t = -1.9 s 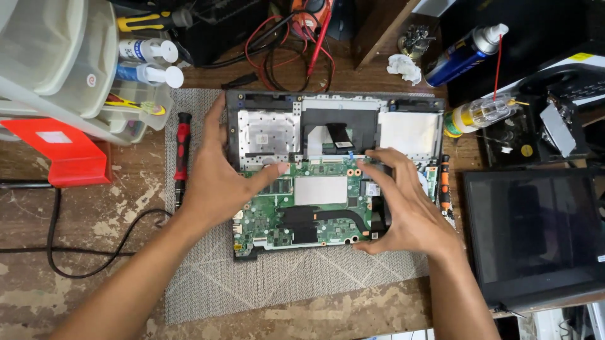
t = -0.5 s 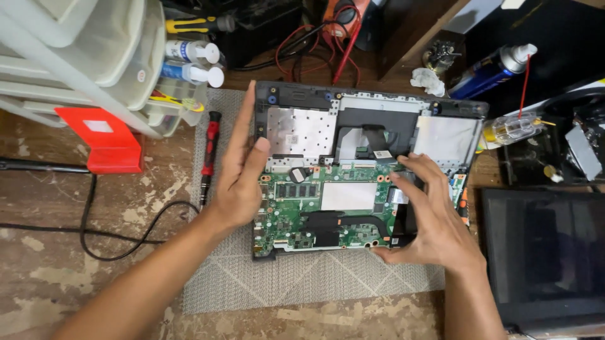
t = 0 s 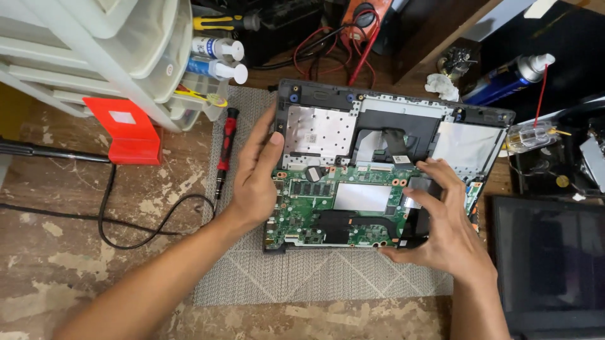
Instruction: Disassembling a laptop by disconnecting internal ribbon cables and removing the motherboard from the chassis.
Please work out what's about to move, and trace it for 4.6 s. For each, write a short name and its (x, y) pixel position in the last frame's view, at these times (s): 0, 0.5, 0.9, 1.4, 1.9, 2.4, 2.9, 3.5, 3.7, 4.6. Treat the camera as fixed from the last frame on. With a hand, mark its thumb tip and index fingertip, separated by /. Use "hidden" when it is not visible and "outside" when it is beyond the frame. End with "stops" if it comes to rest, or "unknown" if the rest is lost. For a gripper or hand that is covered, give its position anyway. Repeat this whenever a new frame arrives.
black laptop chassis: (378, 172) (379, 173) (381, 171) (359, 197) (354, 204) stops
green motherboard: (338, 208) (338, 210) (341, 207) (334, 225) stops
black ribbon cable with white label: (396, 146) (396, 146) (396, 146) (396, 146) (396, 146) (364, 189) (372, 177) (351, 166) (349, 162) (342, 157)
left hand: (278, 137)/(280, 100) (292, 153)/(294, 155) (323, 173)/(301, 119) (320, 159)/(264, 117) (330, 180)/(339, 131) (331, 174)/(334, 176) (335, 171)/(343, 162) (330, 169)/(342, 158) (328, 169)/(338, 158) (331, 168)/(337, 156)
right hand: (380, 247)/(406, 191) (381, 247)/(408, 191) (379, 242)/(408, 192) (382, 265)/(386, 193) (383, 273)/(375, 192) (389, 271)/(374, 191) (357, 218)/(357, 201) (353, 198)/(342, 187) (354, 192)/(335, 179) (346, 182)/(338, 180)

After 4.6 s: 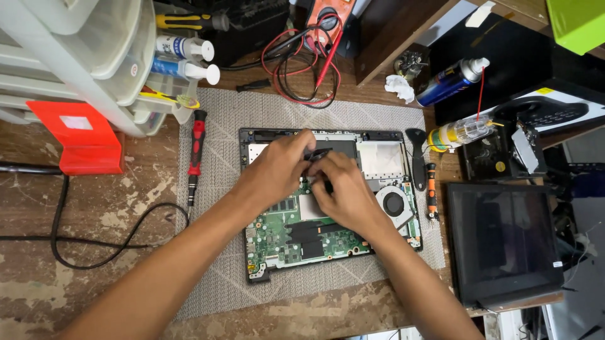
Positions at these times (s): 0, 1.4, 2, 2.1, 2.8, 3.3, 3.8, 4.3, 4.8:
black ribbon cable with white label: (319, 154) (329, 161) (326, 159) (325, 160) (327, 160) (314, 165) stops
left hand: (304, 167)/(310, 154) (303, 178)/(316, 152) (301, 180)/(304, 145) (300, 178)/(303, 146) (301, 176)/(301, 149) (295, 172)/(296, 152) (299, 172)/(301, 145) stops
right hand: (318, 179)/(310, 177) (315, 176)/(310, 133) (308, 170)/(315, 173) (311, 169)/(317, 171) (310, 169)/(314, 163) (314, 186)/(308, 185) (321, 187)/(305, 179) (305, 180)/(308, 178) (305, 182)/(311, 179)

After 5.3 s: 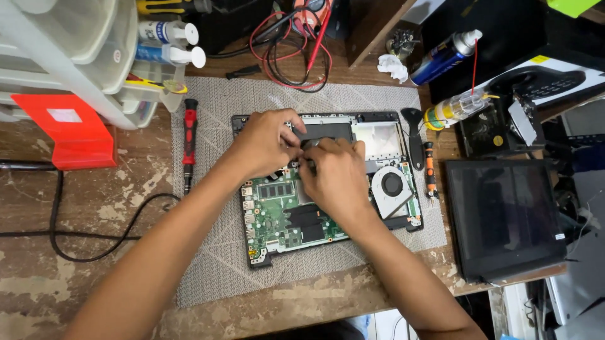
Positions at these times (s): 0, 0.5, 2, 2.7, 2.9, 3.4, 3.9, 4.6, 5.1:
black ribbon cable with white label: (310, 144) (308, 145) (332, 160) (339, 166) (324, 160) (324, 160) (324, 160) (326, 152) (326, 147)
left hand: (299, 153)/(303, 135) (297, 152)/(300, 134) (309, 165)/(320, 142) (320, 156)/(316, 162) (314, 164)/(311, 154) (237, 179)/(255, 172) (226, 180)/(252, 167) (241, 187)/(257, 177) (322, 169)/(326, 132)
right hand: (305, 163)/(307, 163) (308, 161)/(309, 163) (350, 157)/(350, 133) (350, 168)/(346, 157) (324, 199)/(320, 195) (273, 263)/(244, 196) (273, 268)/(243, 198) (302, 204)/(290, 144) (364, 175)/(353, 166)

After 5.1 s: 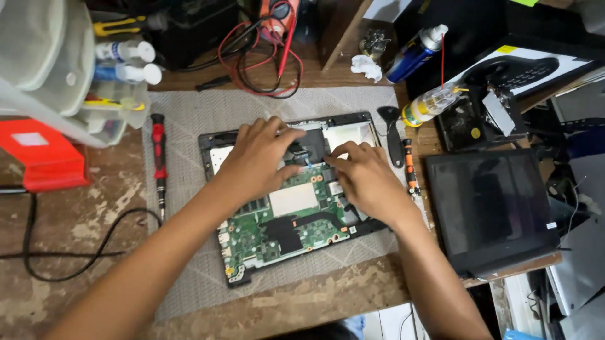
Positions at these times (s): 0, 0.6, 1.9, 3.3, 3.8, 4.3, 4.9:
black ribbon cable with white label: (297, 151) (290, 150) hidden (300, 173) stops
left hand: (298, 173)/(300, 136) (295, 167)/(299, 158) (268, 173)/(273, 167) (271, 186)/(290, 143) (271, 189)/(273, 190) (267, 188)/(268, 189) (268, 186)/(268, 188)
right hand: (341, 176)/(329, 168) (326, 173)/(322, 166) (324, 168)/(323, 165) (323, 172)/(322, 169) stops

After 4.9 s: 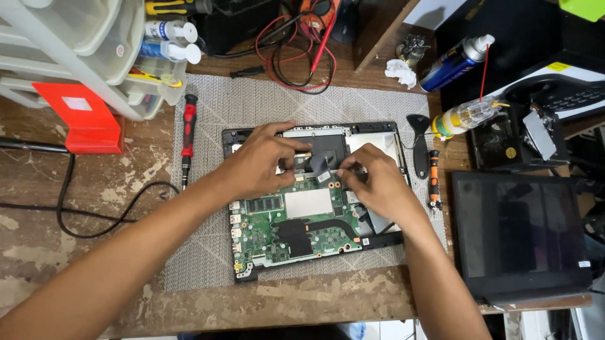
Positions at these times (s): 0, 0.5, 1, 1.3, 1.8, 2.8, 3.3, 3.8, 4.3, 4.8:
black ribbon cable with white label: (321, 166) (308, 156) (304, 157) (302, 152) (300, 153) (304, 151) (308, 153) (303, 150) stops
left hand: (288, 177)/(288, 179) (287, 176)/(283, 173) (289, 169)/(286, 168) (290, 171)/(287, 170) (292, 170)/(285, 170) (289, 169)/(282, 170) (294, 172)/(281, 170) (293, 172)/(280, 170) (292, 172)/(280, 168) (286, 163)/(291, 156)
right hand: (344, 175)/(343, 169) (312, 184)/(299, 176) (313, 189)/(297, 178) (314, 180)/(298, 173) (311, 172)/(304, 174) (322, 170)/(305, 176) (319, 177)/(301, 172) (312, 168)/(305, 172) (313, 167)/(307, 175) (311, 171)/(309, 175)

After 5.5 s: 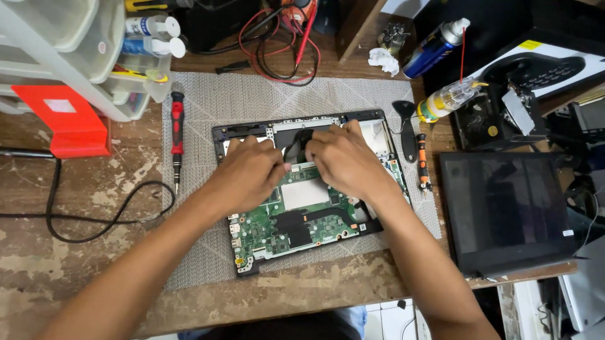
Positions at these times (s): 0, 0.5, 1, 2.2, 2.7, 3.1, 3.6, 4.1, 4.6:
green motherboard: (293, 212) (293, 212) (293, 212) (294, 215) (294, 200) (293, 202) (292, 202) (294, 199) (298, 195)
left hand: (278, 171)/(275, 176) (252, 169)/(257, 167) (257, 185)/(259, 185) (265, 179)/(259, 191) (272, 166)/(267, 175) (276, 169)/(279, 168) (267, 169)/(271, 171) (248, 143)/(263, 154) (243, 131)/(281, 151)
right hand: (318, 155)/(317, 164) (318, 169)/(315, 170) (318, 163)/(312, 165) (309, 166)/(307, 163) (317, 151)/(308, 153) (319, 155)/(311, 148) (345, 162)/(332, 156) (338, 158)/(328, 151) (347, 149)/(340, 154)

